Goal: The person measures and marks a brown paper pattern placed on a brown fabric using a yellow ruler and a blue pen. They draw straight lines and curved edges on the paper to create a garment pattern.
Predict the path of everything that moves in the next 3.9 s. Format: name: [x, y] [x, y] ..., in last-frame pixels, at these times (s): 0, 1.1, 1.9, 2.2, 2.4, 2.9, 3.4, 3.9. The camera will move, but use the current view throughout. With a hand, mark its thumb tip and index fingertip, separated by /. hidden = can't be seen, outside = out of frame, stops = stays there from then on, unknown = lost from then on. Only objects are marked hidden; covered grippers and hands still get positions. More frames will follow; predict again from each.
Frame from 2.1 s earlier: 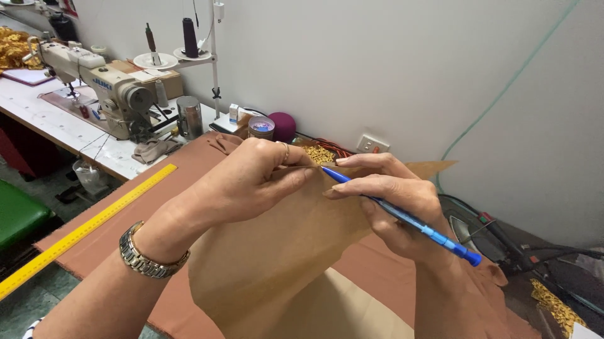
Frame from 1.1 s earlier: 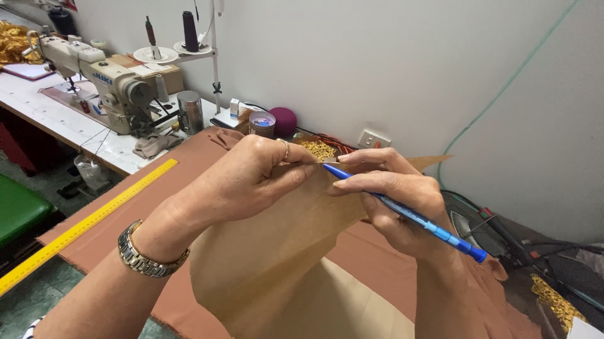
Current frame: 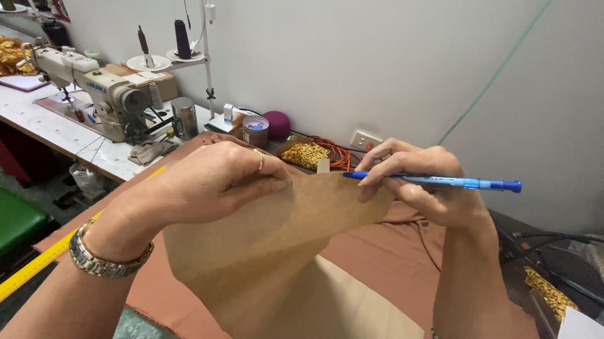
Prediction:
brown paper pattern: [278, 256] [270, 256] [268, 259] [267, 260] [269, 259] [274, 255] [286, 269] [287, 267]
blue pen: [434, 181] [398, 206] [399, 210] [413, 206] [429, 194] [430, 192] [435, 216] [423, 216]
left hand: [278, 184]/[290, 184] [299, 170]/[297, 172] [300, 170]/[301, 176] [302, 173]/[298, 181] [300, 171]/[298, 174] [309, 173]/[302, 171] [325, 168]/[326, 172] [327, 170]/[332, 173]
right hand: [395, 180]/[367, 188] [353, 181]/[332, 191] [353, 184]/[332, 196] [369, 191]/[344, 196] [386, 180]/[361, 185] [395, 190]/[366, 188] [395, 189]/[370, 196] [382, 195]/[359, 196]

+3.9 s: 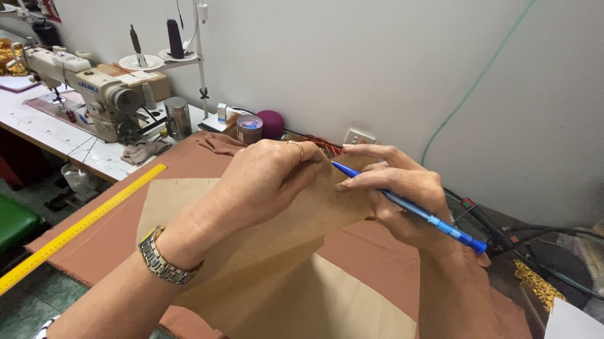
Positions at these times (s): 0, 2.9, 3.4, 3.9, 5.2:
brown paper pattern: [278, 259] [257, 259] [325, 168] [329, 140] [311, 183]
blue pen: [409, 206] outside outside outside [511, 138]
right hand: [370, 186]/[348, 189] outside [602, 52]/outside outside [506, 108]/[461, 80]

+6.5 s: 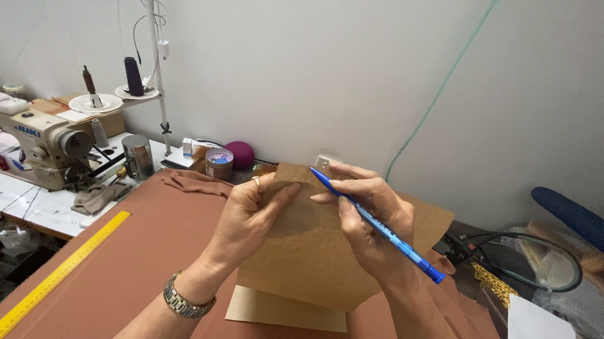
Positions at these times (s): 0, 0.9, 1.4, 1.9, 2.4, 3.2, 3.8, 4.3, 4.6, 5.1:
blue pen: [377, 224] [380, 223] [376, 224] [374, 223] [373, 226] [404, 231] [403, 230] [401, 229] [400, 226] [413, 223]
left hand: [297, 187]/[313, 178] [296, 185]/[303, 187] [288, 178]/[299, 175] [289, 180]/[298, 177] [288, 182]/[298, 178] [283, 176]/[290, 174] [283, 178]/[290, 174] [282, 180]/[288, 176] [282, 180]/[288, 176] [277, 177]/[283, 175]
right hand: [341, 196]/[332, 191] [345, 198]/[333, 194] [339, 199]/[328, 194] [339, 199]/[327, 195] [338, 201]/[325, 200] [372, 205]/[359, 200] [367, 202]/[357, 200] [364, 202]/[353, 205] [366, 198]/[353, 200] [382, 198]/[368, 191]

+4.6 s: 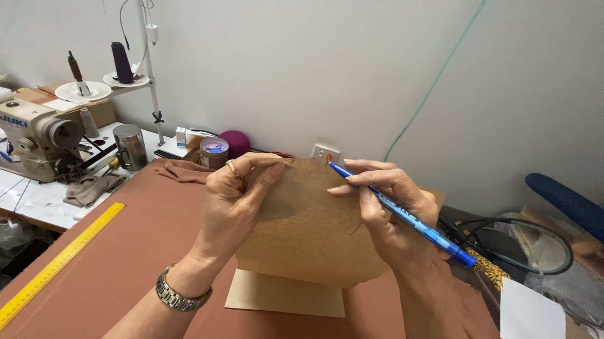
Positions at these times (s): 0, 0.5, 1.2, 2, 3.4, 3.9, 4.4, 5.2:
brown paper pattern: [302, 240] [302, 239] [306, 235] [307, 237] [305, 236] [311, 237] [318, 239] [317, 235]
blue pen: [401, 213] [415, 209] [428, 223] [428, 222] [444, 214] [458, 233] [454, 234] [452, 230]
left hand: [280, 168]/[286, 164] [275, 165]/[280, 163] [268, 162]/[273, 161] [268, 165]/[272, 162] [259, 164]/[265, 162] [253, 159]/[258, 160] stops
right hand: [366, 185]/[353, 187] [383, 184]/[369, 178] [398, 199]/[384, 197] [396, 194]/[381, 197] [410, 187]/[396, 191] [429, 217]/[407, 211] [422, 208]/[403, 212] [419, 205]/[402, 207]

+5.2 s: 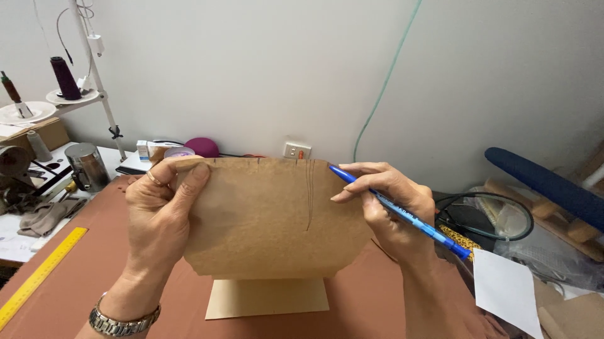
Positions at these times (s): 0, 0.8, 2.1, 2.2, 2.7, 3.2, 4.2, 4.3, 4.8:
brown paper pattern: [274, 234] [261, 237] [256, 241] [257, 241] [258, 240] [257, 238] [262, 247] stops
blue pen: [399, 211] [380, 212] [369, 217] [369, 216] [367, 214] [364, 212] [348, 204] [347, 206] [369, 239]
left hand: [202, 168]/[207, 166] [207, 167]/[217, 174] [203, 173]/[212, 173] [202, 173]/[212, 172] [203, 174]/[210, 171] [202, 174]/[212, 173] [268, 188]/[268, 145] [263, 188]/[260, 188] [274, 196]/[260, 209]
right hand: [369, 191]/[352, 195] [352, 191]/[330, 195] [336, 195]/[311, 205] [338, 195]/[313, 205] [337, 194]/[311, 200] [334, 190]/[312, 200] [316, 181]/[319, 183] [313, 183]/[317, 184] [325, 213]/[310, 195]

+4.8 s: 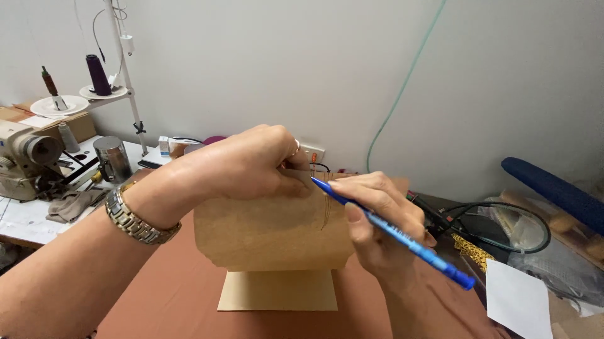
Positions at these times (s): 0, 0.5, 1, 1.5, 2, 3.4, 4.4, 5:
blue pen: [392, 232] [391, 242] [395, 241] [409, 242] [387, 238] [390, 217] [423, 238] [423, 237]
left hand: [300, 189]/[286, 200] [304, 192]/[273, 184] [302, 192]/[288, 202] [293, 193]/[295, 205] [295, 193]/[287, 209] [291, 190]/[292, 201] [319, 195]/[332, 200] [329, 188]/[337, 201]
right hand: [351, 205]/[336, 188] [352, 206]/[335, 203] [356, 204]/[338, 203] [361, 202]/[348, 202] [346, 202]/[331, 201] [357, 186]/[362, 184] [378, 202]/[365, 200] [372, 198]/[360, 197]

